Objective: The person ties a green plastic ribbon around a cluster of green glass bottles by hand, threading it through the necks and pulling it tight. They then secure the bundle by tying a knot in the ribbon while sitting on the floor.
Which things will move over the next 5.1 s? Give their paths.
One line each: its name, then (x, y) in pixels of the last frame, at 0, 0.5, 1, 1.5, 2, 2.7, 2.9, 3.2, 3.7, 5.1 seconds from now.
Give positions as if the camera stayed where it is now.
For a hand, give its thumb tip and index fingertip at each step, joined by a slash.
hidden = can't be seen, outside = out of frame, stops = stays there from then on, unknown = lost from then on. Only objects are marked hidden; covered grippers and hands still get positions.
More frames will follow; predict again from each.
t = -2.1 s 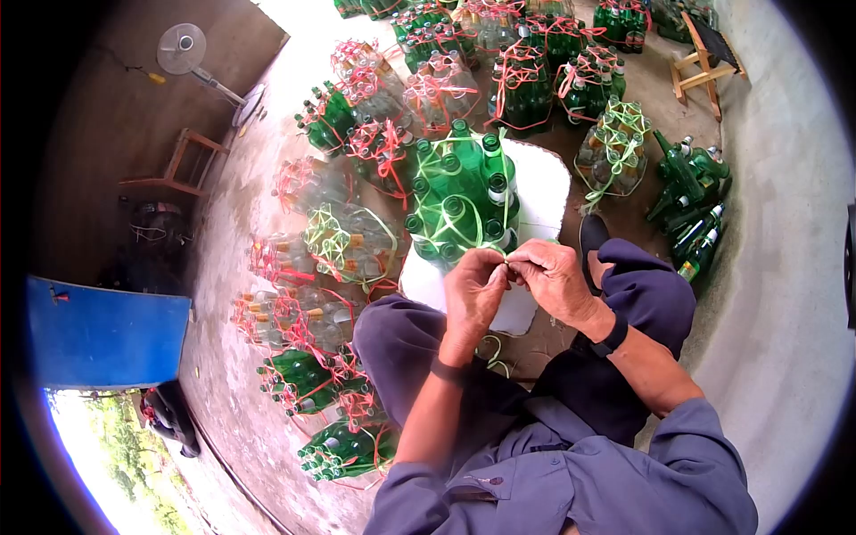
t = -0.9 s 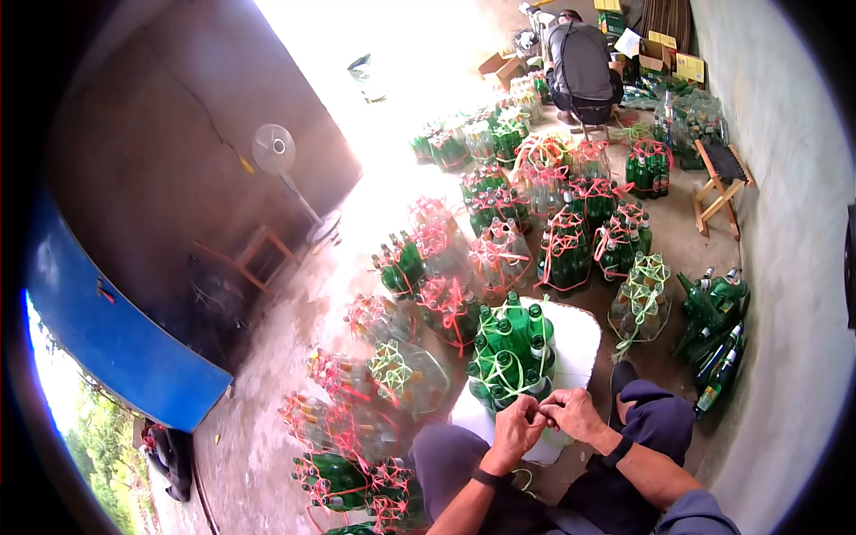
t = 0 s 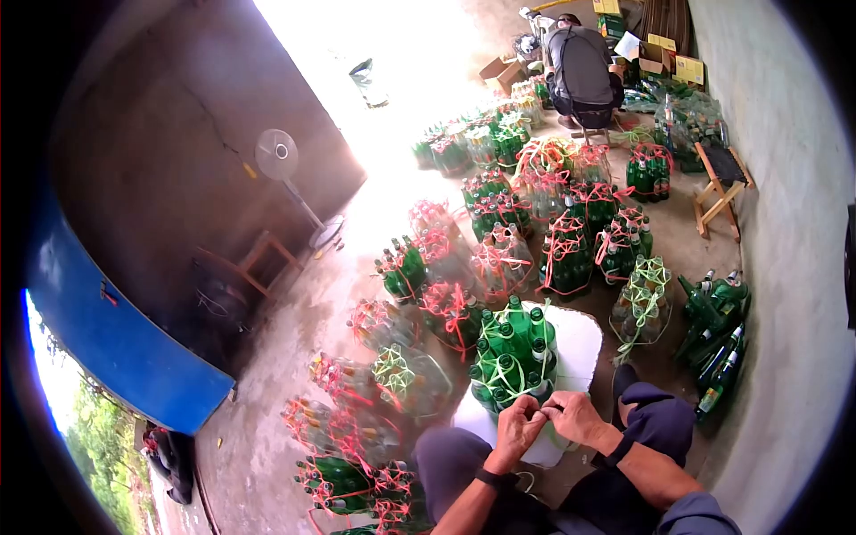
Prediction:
left hand: (542, 408)/(536, 404) (543, 409)/(537, 410) (546, 413)/(540, 408) (533, 408)/(530, 405) (537, 410)/(532, 403) (533, 414)/(527, 400) (535, 414)/(529, 396) (527, 410)/(524, 398) stops

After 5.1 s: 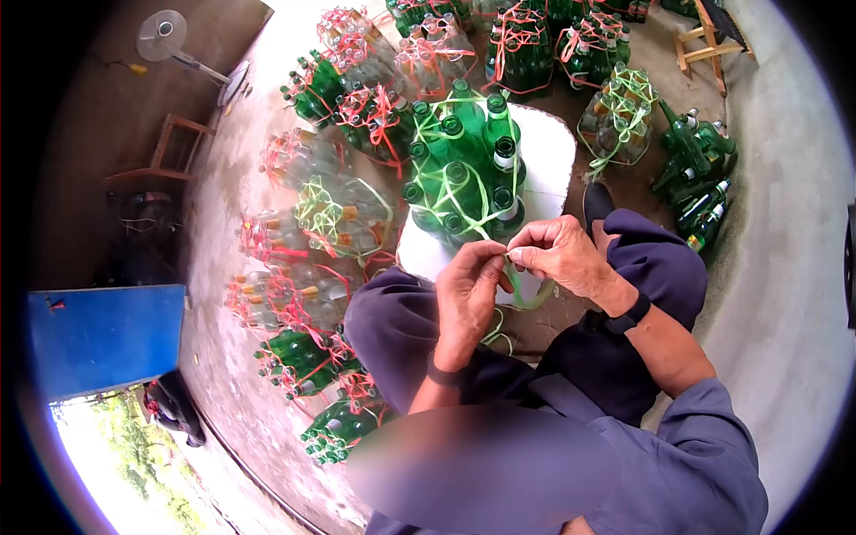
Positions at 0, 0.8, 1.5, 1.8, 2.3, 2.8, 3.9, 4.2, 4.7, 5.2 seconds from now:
green plastic ribbon: (490, 239) (490, 237) (493, 239) (498, 244) (500, 244) (501, 244) (509, 242) (508, 244) (498, 252) (498, 256)
left hand: (501, 253)/(503, 246) (495, 251)/(498, 249) (500, 254)/(501, 251) (503, 253)/(497, 231) (504, 253)/(501, 229) (509, 248)/(503, 229) (502, 254)/(500, 239) (510, 287)/(509, 275) (511, 284)/(499, 263) (503, 280)/(506, 272)
right hand: (512, 251)/(508, 253) (511, 252)/(510, 249) (518, 258)/(513, 250) (519, 262)/(512, 255) (522, 266)/(517, 256) (521, 258)/(523, 254) (532, 252)/(534, 252) (529, 250)/(531, 257) (520, 269)/(514, 272) (518, 274)/(515, 281)

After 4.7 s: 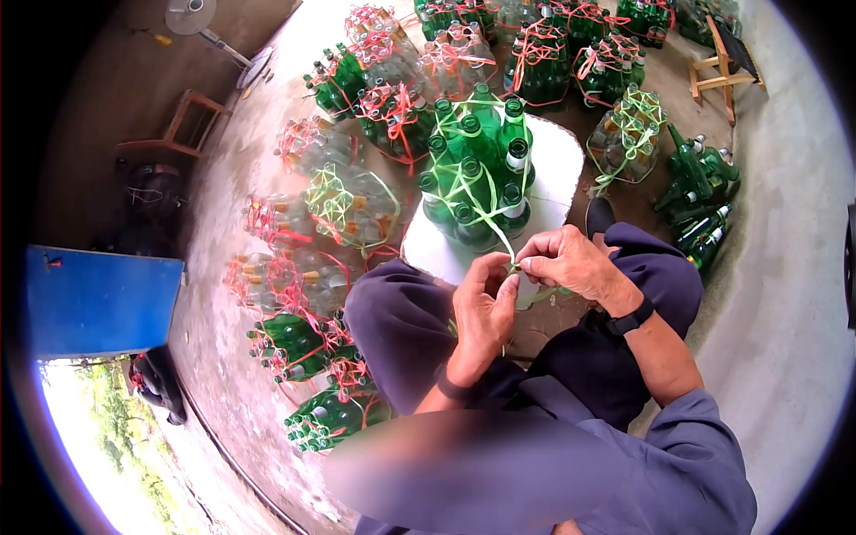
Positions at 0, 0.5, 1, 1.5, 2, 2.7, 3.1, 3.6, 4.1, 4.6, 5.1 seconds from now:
left hand: (514, 275)/(504, 254) (507, 270)/(510, 264) (508, 257)/(508, 255) (521, 263)/(518, 255) (516, 261)/(514, 254) (504, 267)/(499, 255) (514, 263)/(510, 253) (495, 260)/(496, 250) (504, 263)/(510, 254) (510, 267)/(514, 258) (516, 268)/(513, 262)
right hand: (524, 261)/(518, 264) (521, 265)/(518, 272) (520, 263)/(518, 267) (531, 250)/(530, 254) (532, 256)/(532, 267) (528, 251)/(525, 261) (522, 269)/(521, 278) (535, 264)/(529, 259) (523, 266)/(512, 241) (523, 266)/(528, 260) (526, 255)/(528, 260)

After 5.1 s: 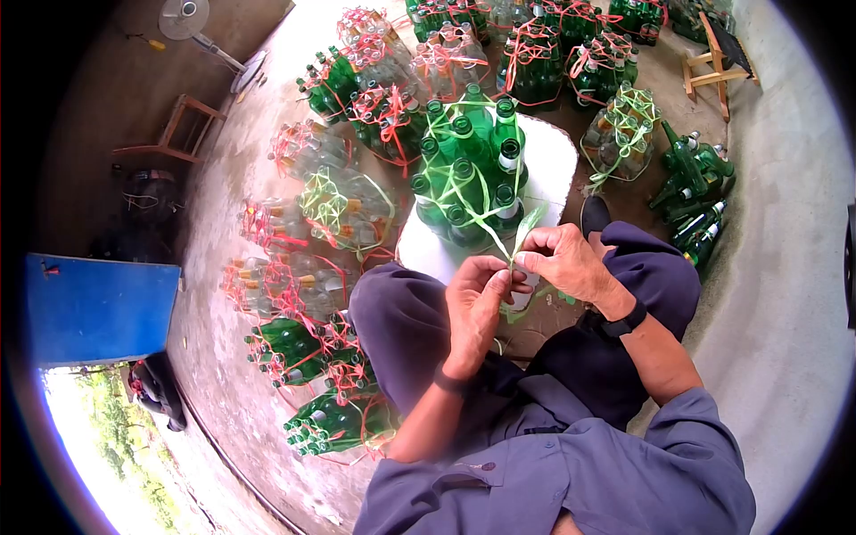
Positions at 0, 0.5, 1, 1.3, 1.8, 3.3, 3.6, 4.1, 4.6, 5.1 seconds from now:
green plastic ribbon: (500, 246) (498, 240) (494, 223) (488, 220) (489, 224) (499, 227) stops
left hand: (509, 269)/(506, 264) (505, 257)/(504, 247) (504, 238)/(505, 232) (502, 237)/(498, 227) (497, 238)/(490, 227) (506, 248)/(499, 242) stops
right hand: (520, 255)/(522, 261) (520, 255)/(522, 253) (519, 237)/(518, 239) (515, 231)/(514, 239) (514, 231)/(514, 230) (511, 240)/(516, 241) (514, 243)/(516, 246) (505, 241)/(518, 247) (514, 244)/(519, 251) (510, 243)/(514, 241)

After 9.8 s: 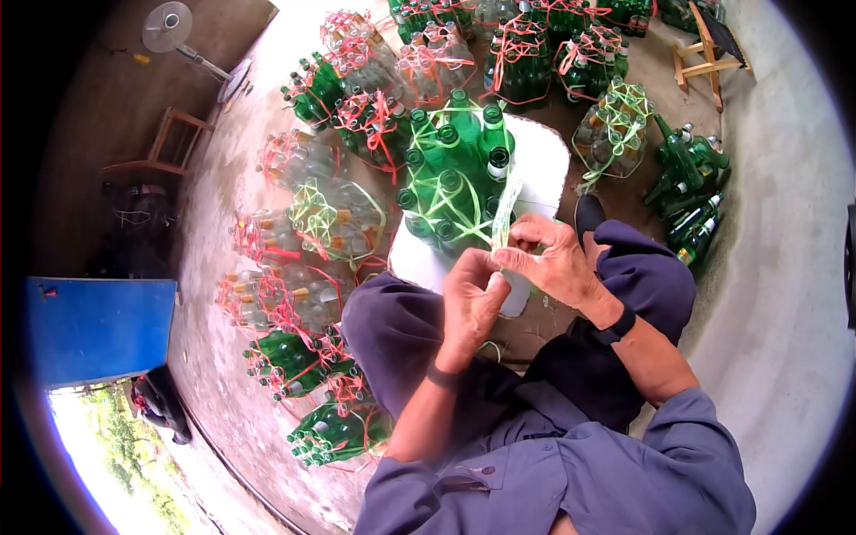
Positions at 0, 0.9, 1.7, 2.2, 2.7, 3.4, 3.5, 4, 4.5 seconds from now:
right hand: (502, 250)/(509, 246) (507, 260)/(528, 274) (514, 263)/(509, 255) (514, 277)/(515, 269) (508, 287)/(516, 277) (514, 270)/(514, 262) (519, 271)/(518, 264) (518, 273)/(515, 267) (507, 278)/(513, 267)

